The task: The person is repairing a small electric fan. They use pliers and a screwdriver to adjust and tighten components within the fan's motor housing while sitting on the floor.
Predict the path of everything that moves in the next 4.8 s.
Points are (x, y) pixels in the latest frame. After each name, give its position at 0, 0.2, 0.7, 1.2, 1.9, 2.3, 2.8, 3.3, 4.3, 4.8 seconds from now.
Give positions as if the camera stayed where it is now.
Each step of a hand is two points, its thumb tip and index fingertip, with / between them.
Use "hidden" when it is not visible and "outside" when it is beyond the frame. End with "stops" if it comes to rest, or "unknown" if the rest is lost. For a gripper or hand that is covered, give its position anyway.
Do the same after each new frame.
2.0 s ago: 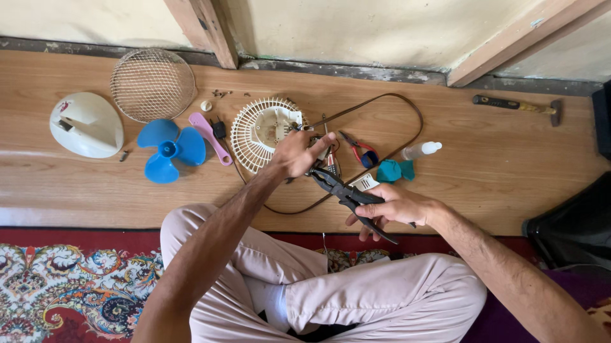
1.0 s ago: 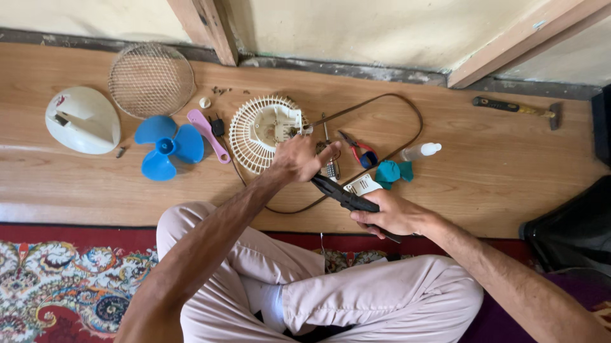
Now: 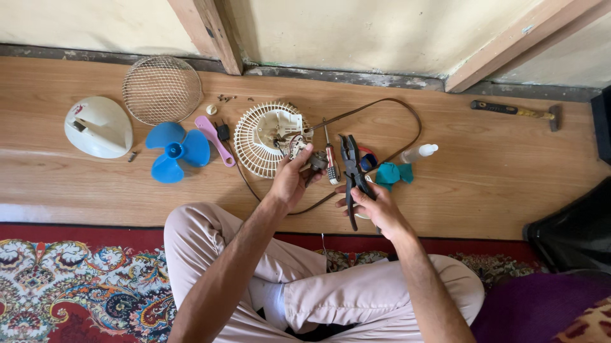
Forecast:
large black pliers: (354, 177) (354, 174) (359, 177) (353, 183) (356, 200) (356, 194) (367, 187) (367, 188) (364, 191) (361, 193)
metal fan motor: (316, 161) (319, 161) (317, 173) (314, 174) (310, 168) (309, 155) (318, 155) (320, 162) stops
left hand: (307, 147)/(314, 153) (309, 149)/(320, 155) (300, 153)/(330, 158) (302, 156)/(324, 159) (315, 159)/(319, 151) (321, 156)/(319, 142) (330, 165)/(326, 146) (332, 174)/(328, 152) (336, 166)/(327, 153) (336, 164)/(324, 155)
right hand: (354, 189)/(345, 188) (355, 188)/(342, 184) (353, 194)/(347, 194) (347, 204)/(342, 199) (354, 215)/(350, 216) (356, 211)/(354, 214) (372, 200)/(365, 206) (372, 202)/(366, 210) (361, 204)/(365, 212) (356, 210)/(364, 218)

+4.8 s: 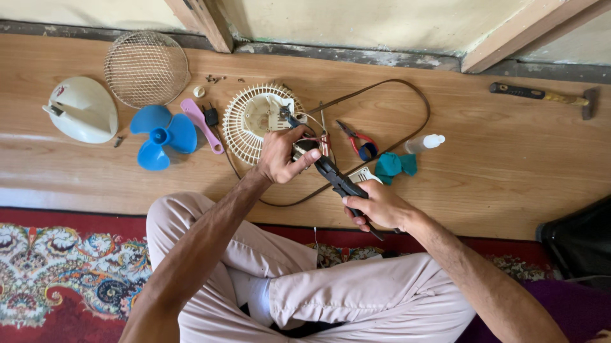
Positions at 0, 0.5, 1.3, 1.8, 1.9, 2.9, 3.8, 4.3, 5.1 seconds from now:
large black pliers: (346, 187) (343, 170) (362, 129) (368, 123) (368, 122) (361, 108) stops
metal fan motor: (305, 149) (296, 148) (290, 156) (284, 160) (284, 159) (292, 135) (314, 88) stops
screwdriver with patterned handle: (325, 139) (325, 139) (325, 139) (325, 139) (325, 139) (325, 139) (325, 139) (330, 140) (358, 126)
left hand: (318, 155)/(309, 143) (306, 141)/(306, 130) (271, 134)/(298, 140) (267, 136)/(296, 143) (266, 135)/(297, 143) (274, 109)/(301, 126) (289, 74)/(322, 91) (289, 72)/(323, 87) (294, 73)/(330, 84)
right hand: (343, 203)/(351, 212) (344, 189)/(356, 195) (360, 147)/(373, 141) (363, 143)/(377, 137) (363, 142)/(377, 137) (312, 136)/(307, 123) (329, 128)/(334, 125) (326, 147)/(333, 127) (362, 144)/(361, 138)

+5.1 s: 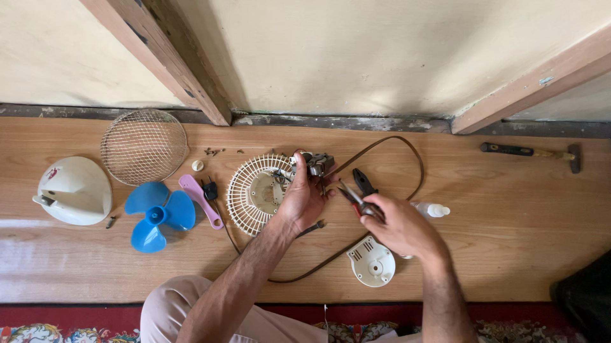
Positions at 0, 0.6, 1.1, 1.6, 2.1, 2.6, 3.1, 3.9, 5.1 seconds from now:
metal fan motor: (318, 165) (336, 167) (321, 154) (280, 146) (267, 147) (268, 147) (271, 148) (276, 153) (271, 150)
screwdriver with patterned handle: (361, 203) (362, 175) (350, 145) (285, 137) (292, 181) (295, 183) (303, 175) (310, 179) (308, 181)
white plastic rear fan grille: (265, 193) (265, 193) (265, 193) (264, 193) (248, 187) stops
left hand: (295, 156)/(330, 161) (317, 162)/(349, 166) (325, 187)/(327, 199) (267, 142)/(286, 131) (242, 130)/(276, 123) (248, 133)/(277, 126) (252, 135)/(277, 128) (257, 138)/(283, 134) (252, 140)/(279, 133)
right hand: (366, 220)/(364, 212) (330, 189)/(347, 162) (323, 163)/(340, 153) (271, 163)/(286, 147) (310, 190)/(301, 161) (309, 189)/(300, 170) (317, 182)/(305, 166) (322, 182)/(309, 170) (326, 177)/(305, 172)

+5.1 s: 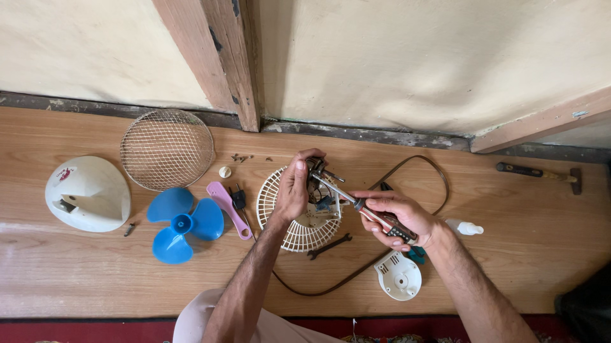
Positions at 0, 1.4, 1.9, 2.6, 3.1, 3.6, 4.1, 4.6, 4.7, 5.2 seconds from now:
metal fan motor: (315, 171) (314, 185) (313, 185) (311, 184) (308, 177) (325, 190) (328, 196) (329, 200) stops
screwdriver with patterned handle: (363, 206) (362, 221) (359, 223) (356, 214) (356, 224) (378, 196) (385, 197) stops
left hand: (300, 162)/(322, 155) (309, 185)/(322, 166) (307, 185)/(322, 166) (302, 180)/(317, 165) (294, 184)/(311, 154) (320, 211)/(324, 170) (325, 220)/(331, 177) (331, 227)/(330, 177) (331, 227)/(329, 177) (336, 233)/(331, 178)
right hand: (372, 201)/(347, 195) (370, 210)/(339, 204) (366, 213)/(338, 206) (362, 224)/(343, 202) (358, 238)/(354, 211) (357, 210)/(364, 196) (359, 213)/(369, 196) (364, 216)/(373, 197) (363, 217)/(373, 198) (362, 217)/(367, 200)

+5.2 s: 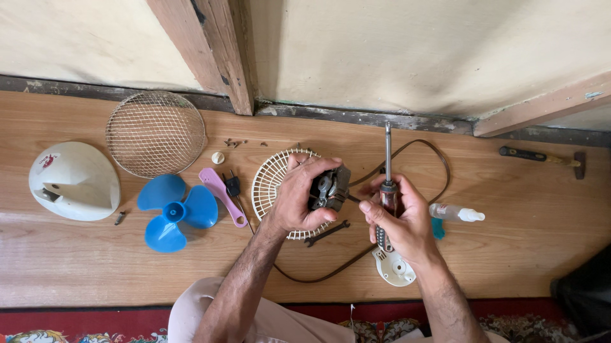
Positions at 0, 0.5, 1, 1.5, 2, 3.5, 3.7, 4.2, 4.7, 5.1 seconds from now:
metal fan motor: (330, 189) (331, 191) (330, 189) (328, 185) (324, 180) (327, 175) (328, 178) (332, 187) (341, 200) (353, 211)
screwdriver with patterned handle: (389, 188) (384, 188) (394, 190) (383, 198) (388, 202) (382, 199) (377, 203) (377, 204) (381, 209) (384, 209)
left hand: (337, 221)/(332, 164) (340, 226)/(335, 166) (337, 221)/(333, 163) (331, 213)/(329, 163) (322, 204)/(323, 157) (324, 191)/(321, 149) (328, 198)/(325, 154) (340, 216)/(332, 165) (356, 239)/(348, 176) (369, 249)/(362, 184)
right hand: (364, 204)/(370, 187) (356, 209)/(369, 184) (362, 207)/(381, 181) (356, 209)/(362, 197) (373, 205)/(362, 211) (361, 197)/(360, 195) (352, 199)/(353, 195) (361, 203)/(358, 205) (367, 211)/(362, 208) (378, 211)/(368, 215)

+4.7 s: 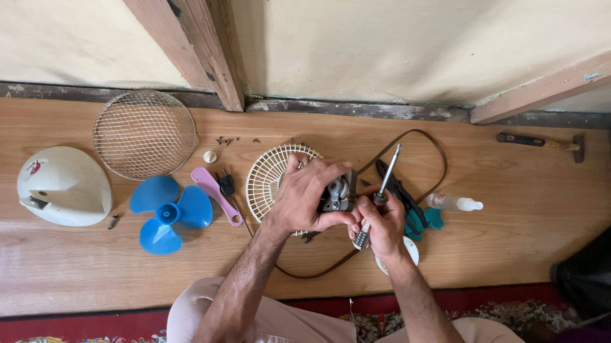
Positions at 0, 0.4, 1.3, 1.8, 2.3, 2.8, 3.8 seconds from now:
metal fan motor: (338, 191) (350, 201) (412, 243) (410, 247) (408, 257) (416, 262) (425, 261)
screwdriver with patterned handle: (379, 198) (382, 198) (439, 222) (454, 232) (459, 240) (459, 240) (458, 230)
left hand: (354, 230)/(343, 166) (367, 240)/(357, 174) (432, 283)/(425, 232) (432, 289)/(419, 234) (432, 300)/(421, 248) (436, 310)/(430, 255) (454, 310)/(446, 263)
right hand: (365, 200)/(360, 198) (376, 200)/(366, 204) (435, 219)/(419, 221) (440, 236)/(429, 226) (441, 244)/(429, 233) (444, 239)/(434, 241) (447, 236)/(431, 227)

